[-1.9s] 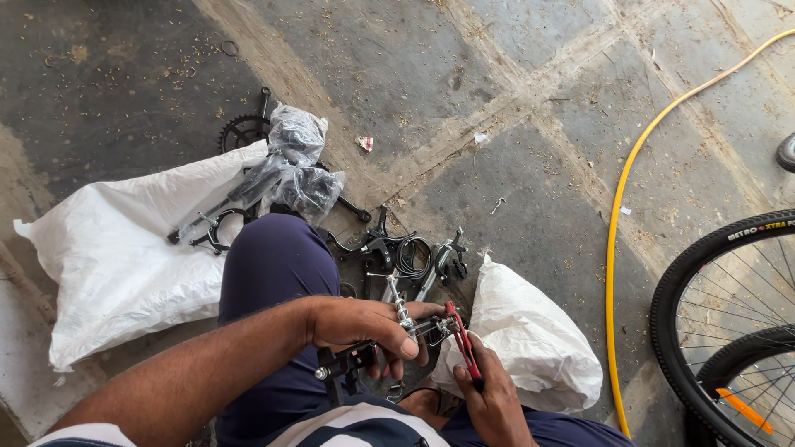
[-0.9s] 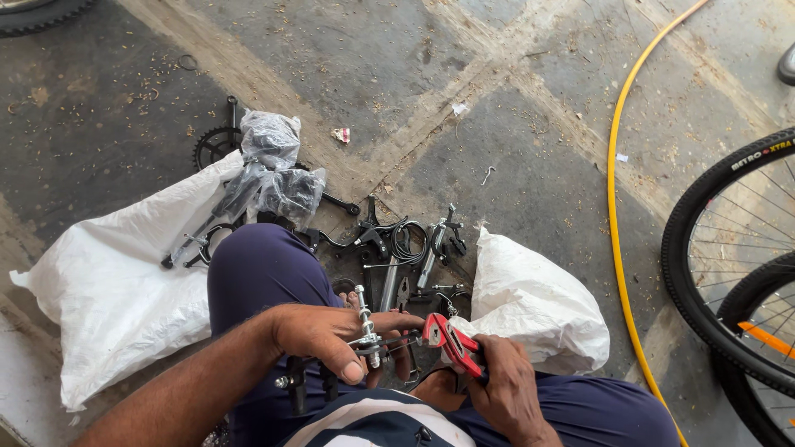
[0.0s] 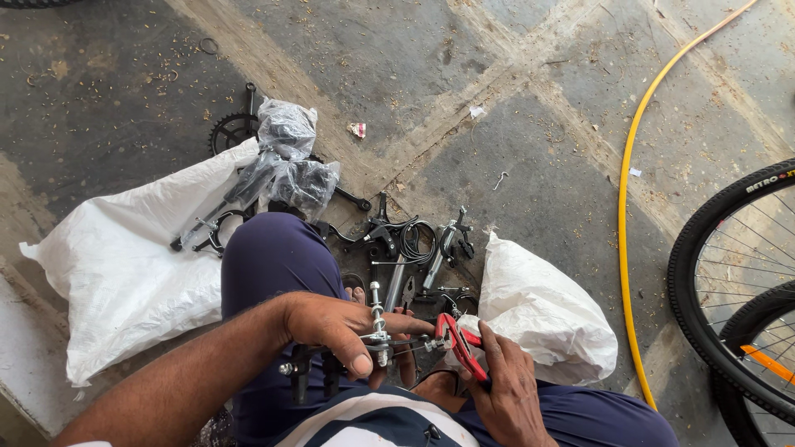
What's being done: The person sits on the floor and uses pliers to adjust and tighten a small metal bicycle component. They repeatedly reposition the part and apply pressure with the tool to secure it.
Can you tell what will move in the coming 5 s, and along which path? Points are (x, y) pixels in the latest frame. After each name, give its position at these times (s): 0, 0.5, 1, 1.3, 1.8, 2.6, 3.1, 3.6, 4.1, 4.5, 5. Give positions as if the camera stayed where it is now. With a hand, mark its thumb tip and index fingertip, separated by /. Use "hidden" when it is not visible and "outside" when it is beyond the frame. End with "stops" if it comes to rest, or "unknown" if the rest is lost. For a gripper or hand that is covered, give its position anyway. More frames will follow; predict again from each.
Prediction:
black bicycle brake caliper with silver bolts: (365, 348) (384, 344) (410, 304) (426, 304) (436, 286) (426, 290) (432, 279) (436, 302) (430, 295) (436, 285) (438, 306)
red groove-joint pliers: (463, 349) (466, 351) (460, 337) (483, 342) (487, 347) (489, 333) (491, 350) (490, 320) (489, 345) (492, 351) (493, 328)
left hand: (362, 367)/(429, 334) (389, 381)/(434, 317) (434, 328)/(461, 274) (437, 309)/(441, 253) (444, 278)/(429, 230) (418, 284)/(418, 273) (438, 252)/(425, 245) (430, 349)/(440, 331) (456, 267)/(447, 261) (455, 288)/(442, 246) (439, 358)/(451, 335)
right hand: (465, 370)/(487, 322) (468, 386)/(475, 362) (450, 383)/(461, 348) (473, 385)/(485, 356) (471, 379)/(483, 354) (465, 374)/(475, 349) (463, 385)/(474, 359) (456, 363)/(460, 345) (455, 392)/(458, 359) (462, 388)/(470, 367) (463, 367)/(475, 354)

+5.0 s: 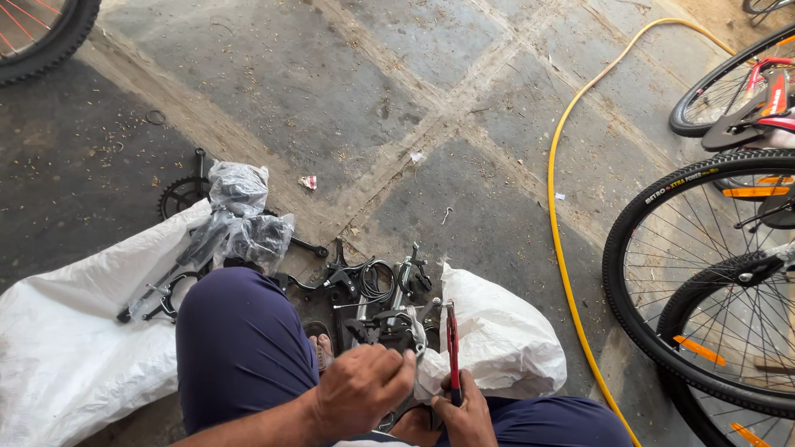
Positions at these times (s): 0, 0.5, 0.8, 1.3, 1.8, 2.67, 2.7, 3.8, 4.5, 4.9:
black bicycle brake caliper with silver bolts: (397, 335) (404, 342) (392, 349) (390, 367) (387, 366) (358, 354) (358, 353) (357, 360) (352, 352) (329, 333)
red groove-joint pliers: (452, 350) (458, 365) (450, 374) (455, 391) (443, 400) (443, 404) (443, 404) hidden hidden hidden
left hand: (402, 383)/(410, 358) (394, 397)/(397, 381) (398, 350)/(427, 319) (407, 392)/(413, 356) (401, 405)/(394, 351) (378, 392)/(363, 341) (378, 388)/(363, 337) (371, 391)/(352, 340) (373, 383)/(359, 333) (353, 349)/(353, 323)
right hand: (429, 393)/(440, 379) (433, 417)/(437, 389) (437, 426)/(437, 391) (465, 432)/(474, 398) outside/(469, 396) outside/(480, 403) outside/(473, 402) (394, 398)/(388, 372) (399, 371)/(398, 351) (375, 363)/(377, 328)

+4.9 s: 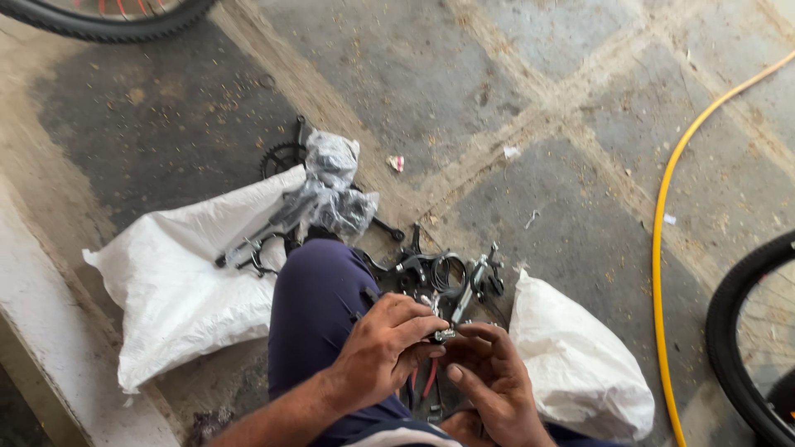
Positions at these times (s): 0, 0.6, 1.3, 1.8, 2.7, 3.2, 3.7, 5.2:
black bicycle brake caliper with silver bolts: (416, 329) (394, 316) (349, 358) (350, 359) (347, 347) (341, 360) (339, 365) (337, 366)
combination pliers with pinkish-red handles: (424, 368) (430, 365) (436, 363) (505, 356) (485, 356) (483, 387) (477, 400) (467, 404)
left hand: (439, 351)/(441, 324) (399, 300)/(406, 289) (394, 371)/(385, 332) (397, 358)/(372, 352) (391, 357)/(367, 341) (384, 354)/(368, 349) (381, 360)/(374, 347) (388, 376)/(378, 344)
right hand: (455, 368)/(460, 332) (396, 341)/(401, 335) (417, 353)/(424, 373) (493, 368)/(487, 339) (488, 379)/(493, 343) (507, 427)/(500, 398) (504, 429)/(504, 409) (490, 441)/(481, 412)

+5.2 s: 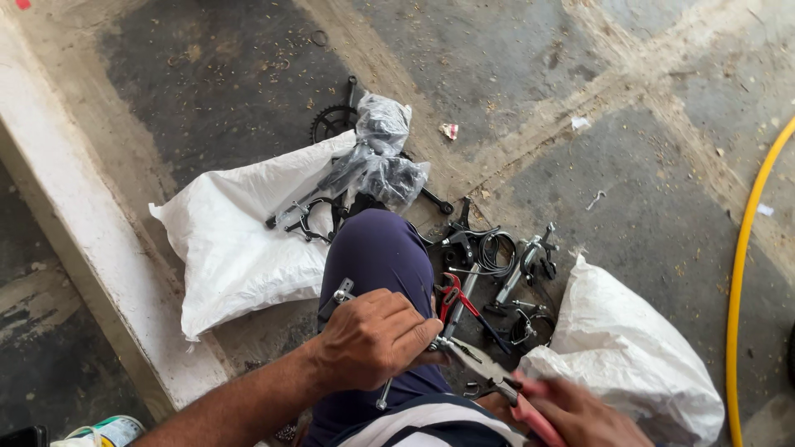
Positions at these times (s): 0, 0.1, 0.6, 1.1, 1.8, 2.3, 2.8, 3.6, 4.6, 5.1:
black bicycle brake caliper with silver bolts: (391, 343) (391, 344) (391, 346) (387, 344) (385, 346) (389, 346) (399, 329) (408, 370) (421, 379) (482, 324)
combination pliers with pinkish-red handles: (512, 387) (520, 380) (518, 387) (535, 403) (547, 393) (554, 407) (561, 351) (533, 338) (545, 352) (542, 349)
left hand: (444, 358)/(434, 324) (447, 359)/(437, 324) (440, 350)/(439, 330) (454, 371)/(467, 321) (452, 361)/(475, 328) (459, 364)/(481, 329) (450, 350)/(439, 309) (457, 331)/(474, 368) (480, 326)/(482, 366) (511, 334)/(513, 306)
right hand: (536, 429)/(528, 398) (540, 419)/(544, 389) (553, 427)/(552, 404) (547, 412)/(547, 397) (553, 397)/(555, 385) (543, 394)/(540, 390) (561, 374)/(559, 340) (533, 364)/(530, 321) (556, 366)/(562, 323) (529, 367)/(540, 337)

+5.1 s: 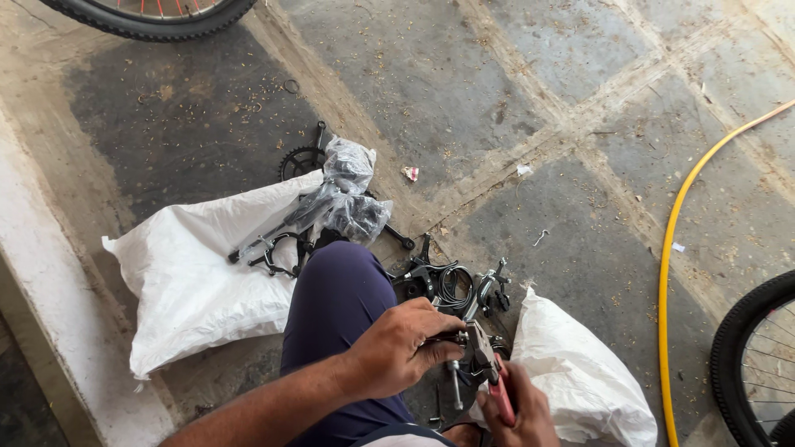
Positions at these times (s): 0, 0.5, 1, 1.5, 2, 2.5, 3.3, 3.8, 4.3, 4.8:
black bicycle brake caliper with silver bolts: (435, 348) (438, 353) (449, 381) (456, 367) (452, 372) (460, 367) (456, 364) (469, 354) (448, 337) (453, 339)
combination pliers with pinkish-red handles: (494, 376) (498, 389) (533, 407) (529, 422) (529, 417) (528, 401) (534, 402) (522, 391) (650, 371) (525, 382)
left hand: (461, 355)/(463, 330) (470, 369)/(462, 315) (455, 345)/(468, 363) (451, 337)/(456, 334) (461, 334)/(460, 327) (475, 357)/(478, 339) (450, 324)/(459, 319) (463, 350)/(467, 338) (449, 338)/(453, 319) (449, 342)/(455, 321)
right hand: (483, 394)/(492, 365) (467, 428)/(475, 390) (493, 436)/(494, 393) outside/(502, 416) outside/(510, 426) (502, 441)/(509, 405) (513, 429)/(521, 382) (505, 435)/(514, 393) (568, 392)/(581, 360) (543, 403)/(560, 365)

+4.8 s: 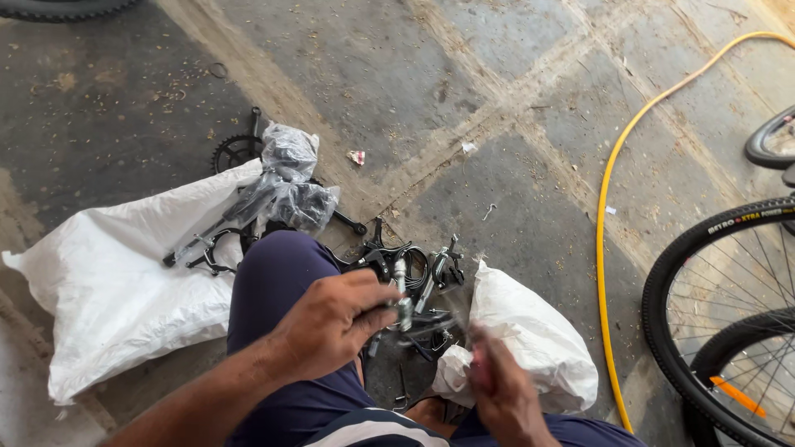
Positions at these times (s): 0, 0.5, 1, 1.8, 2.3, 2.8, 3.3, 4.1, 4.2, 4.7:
black bicycle brake caliper with silver bolts: (397, 313) (390, 318) (393, 319) (432, 350) (429, 349) (422, 343) (415, 330) (422, 336) stops
combination pliers with pinkish-red handles: (476, 348) (542, 345) (550, 331) (514, 361) (513, 364) (492, 359) (493, 362) (509, 364) (509, 366) (503, 369)
left hand: (393, 316)/(399, 295) (392, 318)/(399, 298) (394, 305)/(400, 292) (417, 294)/(428, 301) (417, 294)/(427, 299) (426, 320)/(433, 321) (423, 295)/(427, 298) (419, 291)/(428, 292) (417, 291)/(425, 293) (421, 296)/(429, 293)
right hand: (493, 365)/(506, 327) (522, 353)/(526, 335) (515, 365)/(528, 346) (504, 391)/(495, 365) (492, 400)/(497, 399) (475, 401)/(471, 399) (475, 399)/(478, 395) (496, 394)/(484, 378) (496, 396)/(485, 380) (484, 407)/(490, 405)

